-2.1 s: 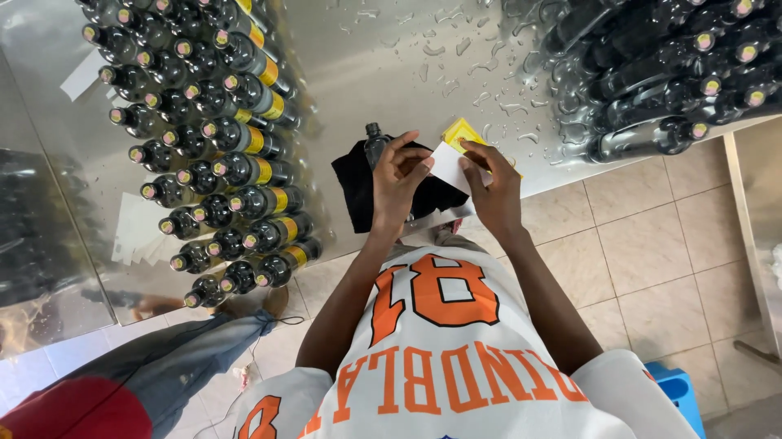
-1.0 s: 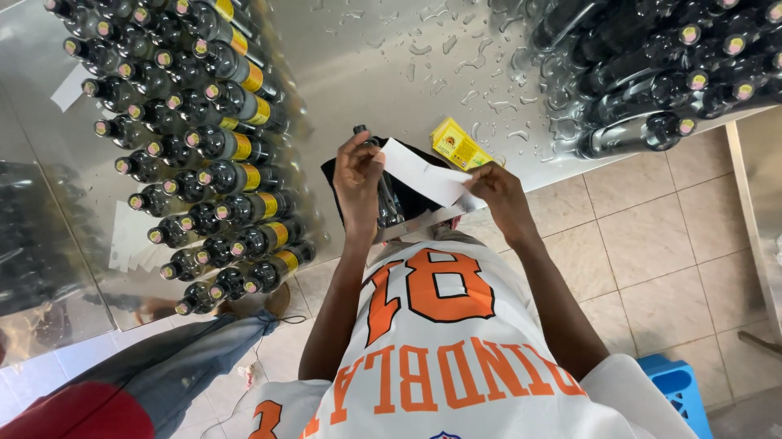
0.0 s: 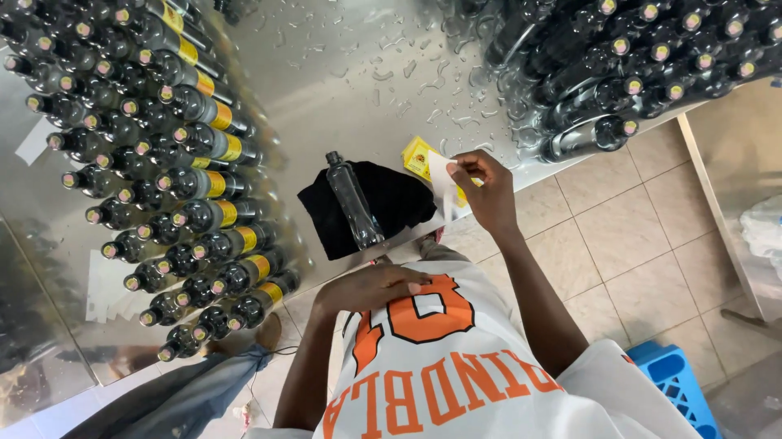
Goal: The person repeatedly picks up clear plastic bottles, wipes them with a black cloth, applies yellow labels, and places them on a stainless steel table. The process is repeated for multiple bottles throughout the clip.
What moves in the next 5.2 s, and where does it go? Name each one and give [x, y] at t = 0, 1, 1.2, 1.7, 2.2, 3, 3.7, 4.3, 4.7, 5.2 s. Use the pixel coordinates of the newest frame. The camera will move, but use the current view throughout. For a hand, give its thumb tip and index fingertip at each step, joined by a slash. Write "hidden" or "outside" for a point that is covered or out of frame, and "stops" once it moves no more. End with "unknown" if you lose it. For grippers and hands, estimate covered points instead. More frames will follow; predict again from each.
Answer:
yellow label: [444, 189] [406, 192] [399, 193] [382, 221] [426, 167] [408, 185] [380, 215] [370, 206] [372, 205] [366, 206]
white backing paper strip: [444, 189] [401, 197] [393, 202] [349, 210] [80, 313] hidden hidden hidden hidden hidden
left hand: [424, 283]/[432, 283] [413, 212]/[393, 166] [404, 207]/[401, 173] [326, 199]/[347, 190] [18, 352]/outside [115, 317]/[110, 318] [386, 243]/[374, 213] [354, 217]/[346, 205] [357, 212]/[354, 208] [351, 209]/[346, 215]
right hand: [449, 167]/[453, 163] [406, 192]/[406, 190] [396, 202]/[394, 195] [383, 216]/[379, 204] [454, 177]/[460, 169] [432, 183]/[438, 185] [382, 223]/[377, 211] [392, 233]/[387, 222] [394, 202]/[395, 195] [377, 204]/[387, 202]

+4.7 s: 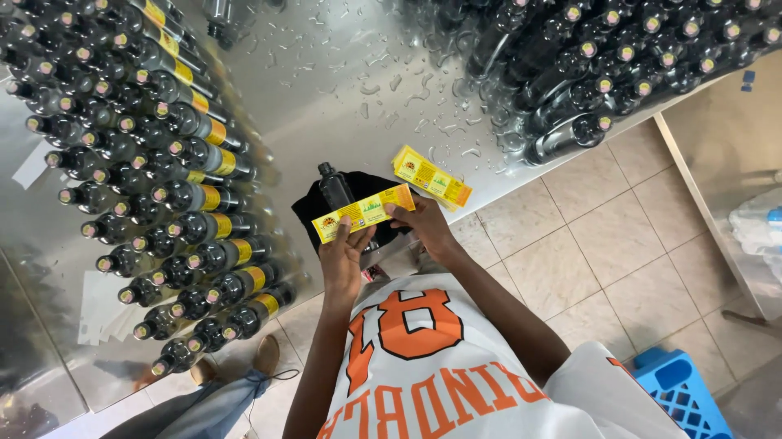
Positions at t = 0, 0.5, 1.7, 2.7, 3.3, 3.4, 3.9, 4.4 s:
clear plastic bottle: [343, 204] [343, 204] [343, 204] [343, 204] [343, 204] [343, 204] [357, 190] [372, 179]
yellow label: [363, 212] [357, 215] [347, 208] [347, 211] [348, 212] [346, 210] [356, 197] [377, 195]
left hand: [349, 219]/[346, 216] [343, 219]/[339, 226] [334, 212]/[334, 220] [335, 214]/[333, 222] [337, 213]/[333, 220] [336, 210]/[332, 216] [349, 196]/[342, 198] [342, 207]/[319, 199]
right hand: [384, 207]/[385, 202] [368, 212]/[378, 210] [357, 202]/[364, 200] [357, 205]/[364, 202] [361, 209]/[365, 203] [361, 208]/[364, 201] [355, 233]/[355, 215] [358, 228]/[374, 210]

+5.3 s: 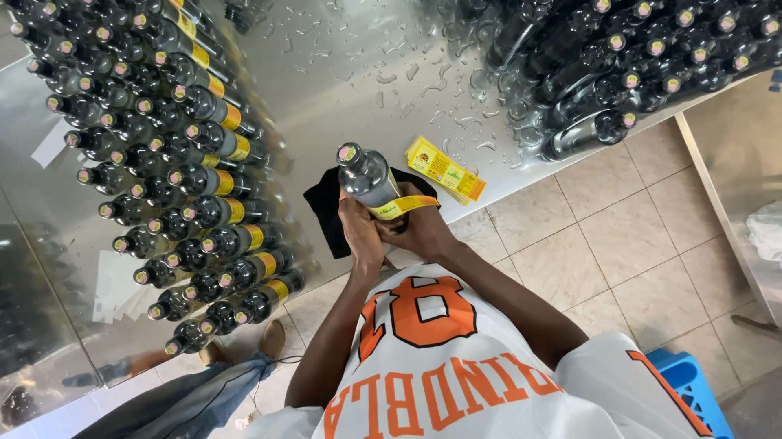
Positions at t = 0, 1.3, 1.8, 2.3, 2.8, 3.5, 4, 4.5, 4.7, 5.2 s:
clear plastic bottle: [373, 187] [390, 165] [399, 162] [403, 160] [399, 160] [384, 167] [308, 196] [238, 176] stops
yellow label: [396, 207] [405, 182] [410, 184] [414, 182] [411, 180] [401, 179] [313, 207] [255, 180] stops
black cloth: [345, 215] [345, 215] [345, 215] [345, 215] [345, 215] [345, 215] [345, 215] [345, 215] [346, 204] [368, 202]
left hand: [350, 200]/[363, 177] [410, 193]/[373, 153] [426, 197]/[379, 151] [432, 193]/[396, 151] [435, 193]/[398, 151] [436, 197]/[410, 163] [330, 207]/[290, 196] [375, 225]/[357, 204] [403, 222]/[387, 193] [413, 222]/[397, 186]
right hand: [369, 234]/[388, 186] [402, 220]/[415, 177] [407, 215]/[435, 168] [412, 211]/[442, 170] [417, 206]/[446, 173] [408, 205]/[430, 175] [321, 205]/[313, 176] [259, 193]/[252, 163] [288, 171]/[280, 132] [501, 26]/outside

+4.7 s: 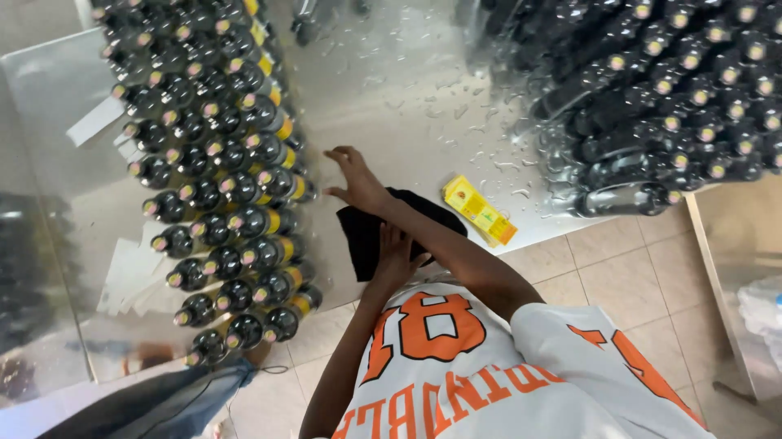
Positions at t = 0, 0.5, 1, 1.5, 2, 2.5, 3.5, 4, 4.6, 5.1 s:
clear plastic bottle: hidden [586, 82] [486, 123] [402, 217] [390, 227] [390, 226] [401, 221] [412, 219] stops
black cloth: [393, 232] [408, 230] [412, 225] [406, 226] [406, 225] [412, 224] [406, 228] [406, 234] stops
left hand: [432, 251]/[420, 220] [440, 253]/[430, 214] [449, 249]/[439, 212] [380, 260]/[380, 244] [363, 238]/[353, 226] [386, 227]/[387, 215] [358, 244]/[351, 233] [439, 235]/[447, 202] [419, 216]/[430, 190] [400, 228]/[412, 246]
right hand: [330, 185]/[330, 147] [559, 83]/[616, 54] [479, 117]/[525, 87] [382, 186]/[398, 171] [395, 219]/[407, 202] [391, 231]/[401, 213] [395, 233]/[409, 202] [447, 198]/[445, 164] [426, 221]/[419, 172] [457, 221]/[461, 206]

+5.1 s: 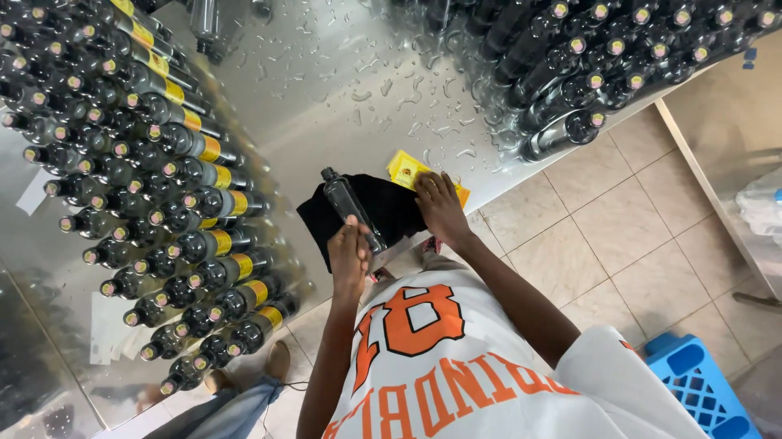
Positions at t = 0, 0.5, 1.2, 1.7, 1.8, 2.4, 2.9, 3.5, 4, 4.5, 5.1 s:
yellow label: [422, 177] [405, 188] [401, 205] [411, 222] [405, 213] [385, 219] [389, 188] [385, 229] [372, 184] [372, 190] [337, 216]
white backing paper strip: hidden [403, 188] [401, 205] [411, 222] [402, 214] [385, 219] [384, 192] [358, 212] [120, 308] hidden hidden
left hand: [351, 216]/[368, 231] [383, 212]/[373, 195] [383, 202]/[378, 192] [387, 206]/[386, 194] [375, 204]/[375, 191] [375, 194]/[357, 171] [377, 208]/[377, 183] [346, 210]/[362, 211] [71, 360]/[68, 328] [89, 362]/[96, 370] [353, 229]/[340, 209]
right hand: [414, 195]/[413, 180] [423, 190]/[417, 182] [391, 208]/[393, 184] [404, 197]/[403, 189] [413, 191]/[411, 186] [400, 192]/[399, 184] [399, 187]/[398, 185] [380, 211]/[376, 203] [414, 181]/[412, 179] [406, 183]/[404, 177] [342, 228]/[338, 213]

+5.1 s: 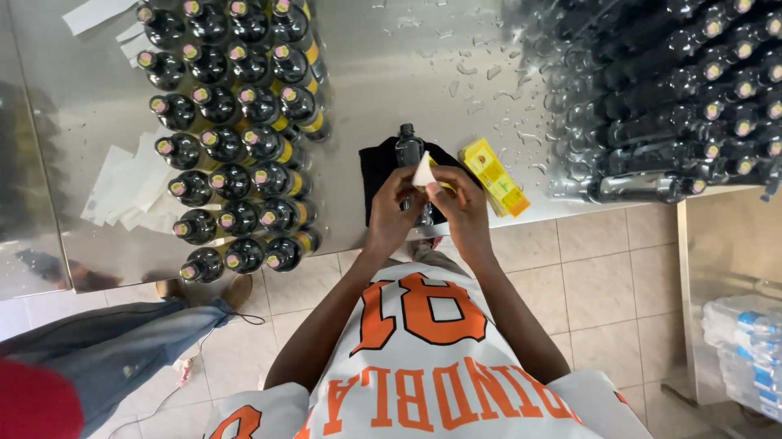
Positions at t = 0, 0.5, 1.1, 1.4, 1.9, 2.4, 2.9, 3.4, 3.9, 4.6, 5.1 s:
clear plastic bottle: [412, 165] [412, 165] [412, 165] [412, 165] [412, 165] [412, 165] [412, 165] [412, 165] [412, 165] [430, 169] [466, 164]
yellow label: [424, 172] [417, 183] [418, 179] [419, 176] [419, 176] [419, 177] [417, 179] [416, 179] [415, 180] [423, 171] [464, 179]
left hand: [428, 191]/[423, 167] [407, 189]/[396, 180] [405, 178]/[395, 180] [407, 175]/[398, 180] [404, 176]/[395, 181] [404, 178]/[396, 183] [402, 179]/[394, 183] [401, 179]/[393, 184] [403, 180]/[394, 186] [415, 172]/[404, 171] [450, 174]/[418, 147]
right hand: [432, 186]/[430, 170] [443, 193]/[436, 195] [432, 172]/[436, 174] [435, 167]/[437, 169] [435, 167]/[436, 171] [435, 169]/[437, 173] [434, 170]/[435, 173] [433, 171]/[435, 175] [430, 173]/[434, 176] [445, 201]/[439, 178] [436, 211]/[448, 189]

